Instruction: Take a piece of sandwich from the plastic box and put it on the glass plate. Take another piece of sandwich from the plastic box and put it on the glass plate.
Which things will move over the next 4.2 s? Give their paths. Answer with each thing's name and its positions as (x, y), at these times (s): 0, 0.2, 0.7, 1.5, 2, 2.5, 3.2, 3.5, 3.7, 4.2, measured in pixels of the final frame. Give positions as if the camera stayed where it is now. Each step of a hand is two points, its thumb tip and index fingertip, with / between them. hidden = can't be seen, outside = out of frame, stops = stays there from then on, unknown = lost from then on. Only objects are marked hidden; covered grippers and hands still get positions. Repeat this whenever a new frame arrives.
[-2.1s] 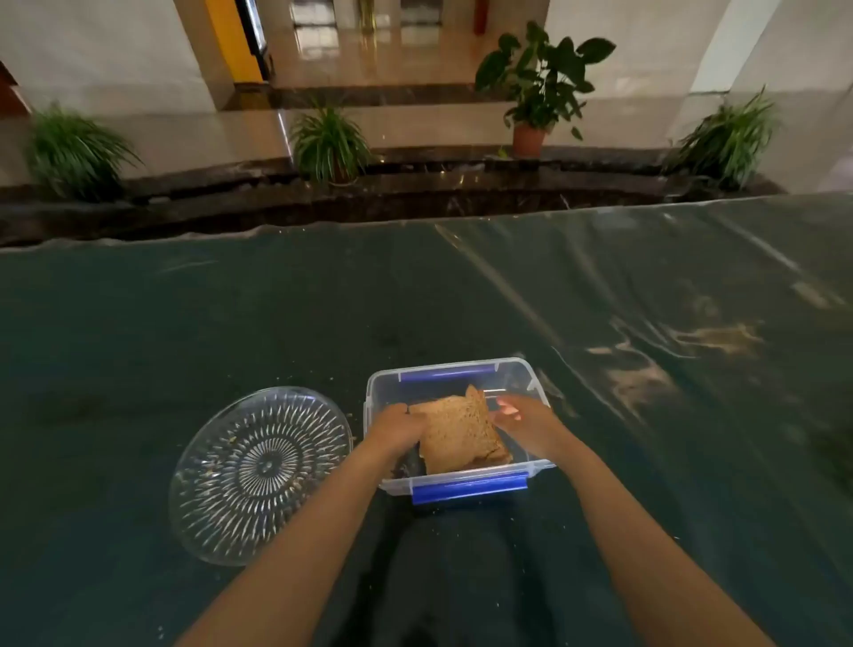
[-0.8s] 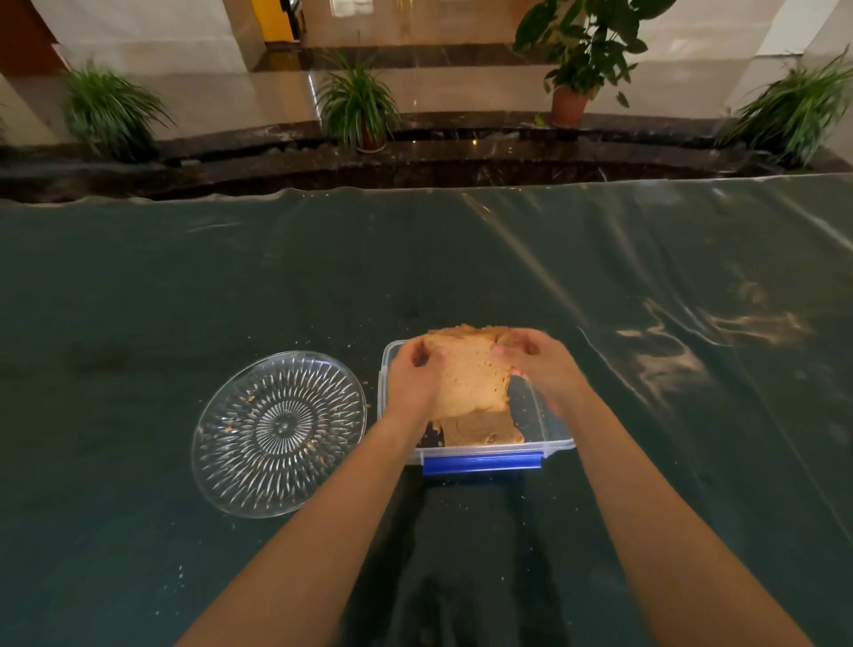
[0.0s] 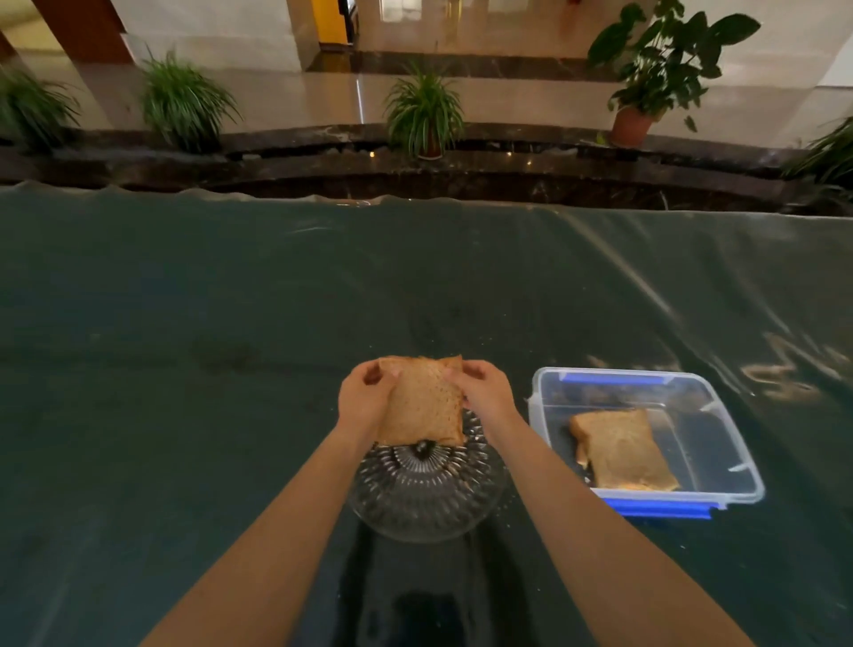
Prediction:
brown bread sandwich: (421, 400) (417, 409) (426, 411) (401, 407) stops
brown bread sandwich: (622, 451) (622, 451) (622, 451) (622, 451) (623, 450) (618, 451) (593, 377) (480, 393) (436, 407) (425, 411)
left hand: (397, 371)/(388, 366) (392, 379)/(382, 370) (390, 379)/(378, 357) (589, 382)/(571, 385) (597, 429)/(607, 434) (606, 416)/(590, 421) (572, 349)/(544, 338) (454, 374)/(450, 360) (408, 390)/(410, 381) (392, 395)/(394, 386)
right hand: (445, 370)/(450, 366) (442, 366)/(443, 375) (445, 382)/(465, 362) (635, 389)/(624, 382) (651, 424)/(641, 426) (644, 417)/(639, 421) (622, 348)/(628, 347) (504, 360)/(516, 358) (462, 380)/(470, 379) (455, 377)/(460, 380)

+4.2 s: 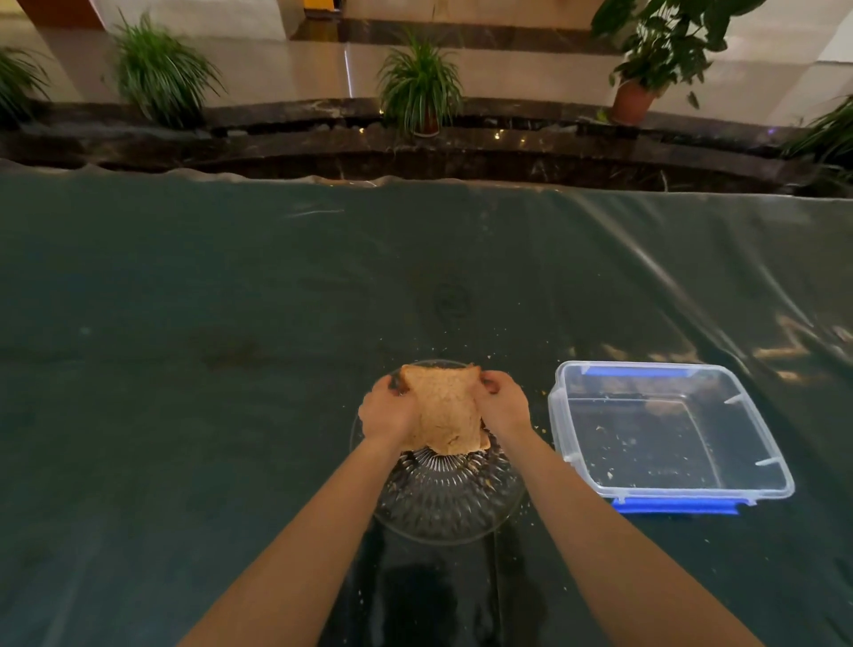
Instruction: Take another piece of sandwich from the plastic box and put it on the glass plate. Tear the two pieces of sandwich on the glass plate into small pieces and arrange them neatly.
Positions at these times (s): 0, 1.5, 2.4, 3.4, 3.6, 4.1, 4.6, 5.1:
brown bread sandwich: (444, 408) (441, 390) (443, 406) (438, 420) (440, 423) (439, 439) (441, 451) (441, 447)
left hand: (410, 393)/(410, 382) (420, 385)/(413, 376) (419, 404)/(411, 396) (420, 427)/(395, 395) (424, 428)/(403, 394) (417, 448)/(395, 416) (418, 469)/(395, 427) (421, 446)/(399, 414)
right hand: (475, 372)/(479, 375) (454, 381)/(471, 375) (457, 397)/(479, 381) (459, 425)/(477, 405) (459, 429)/(473, 409) (469, 441)/(475, 427) (476, 453)/(479, 438) (468, 447)/(479, 435)

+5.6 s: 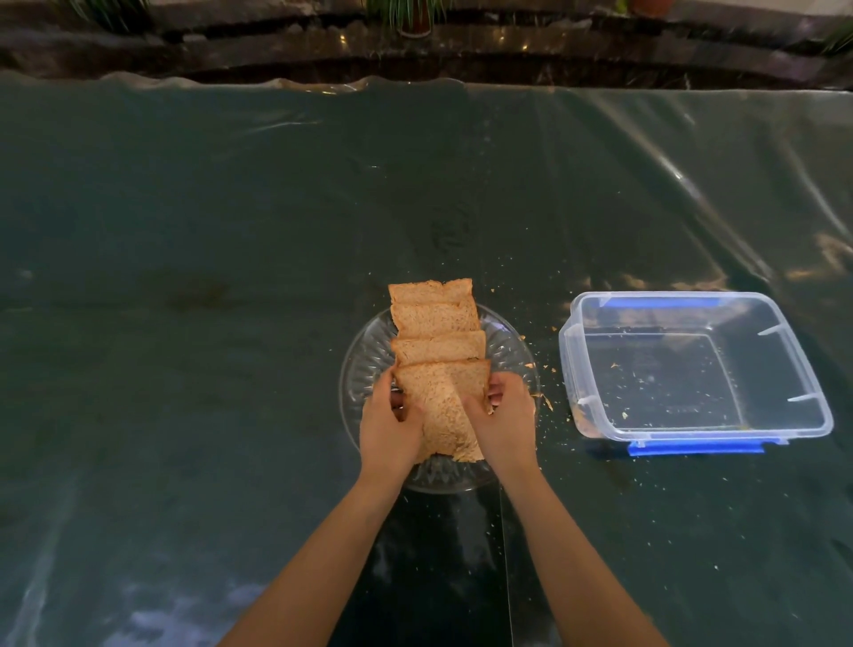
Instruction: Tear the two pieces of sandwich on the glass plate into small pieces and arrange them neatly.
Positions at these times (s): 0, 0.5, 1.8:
left hand: (417, 395)/(397, 359) (420, 394)/(395, 356) (419, 435)/(394, 394)
right hand: (459, 392)/(482, 380) (457, 388)/(481, 359) (475, 425)/(485, 402)

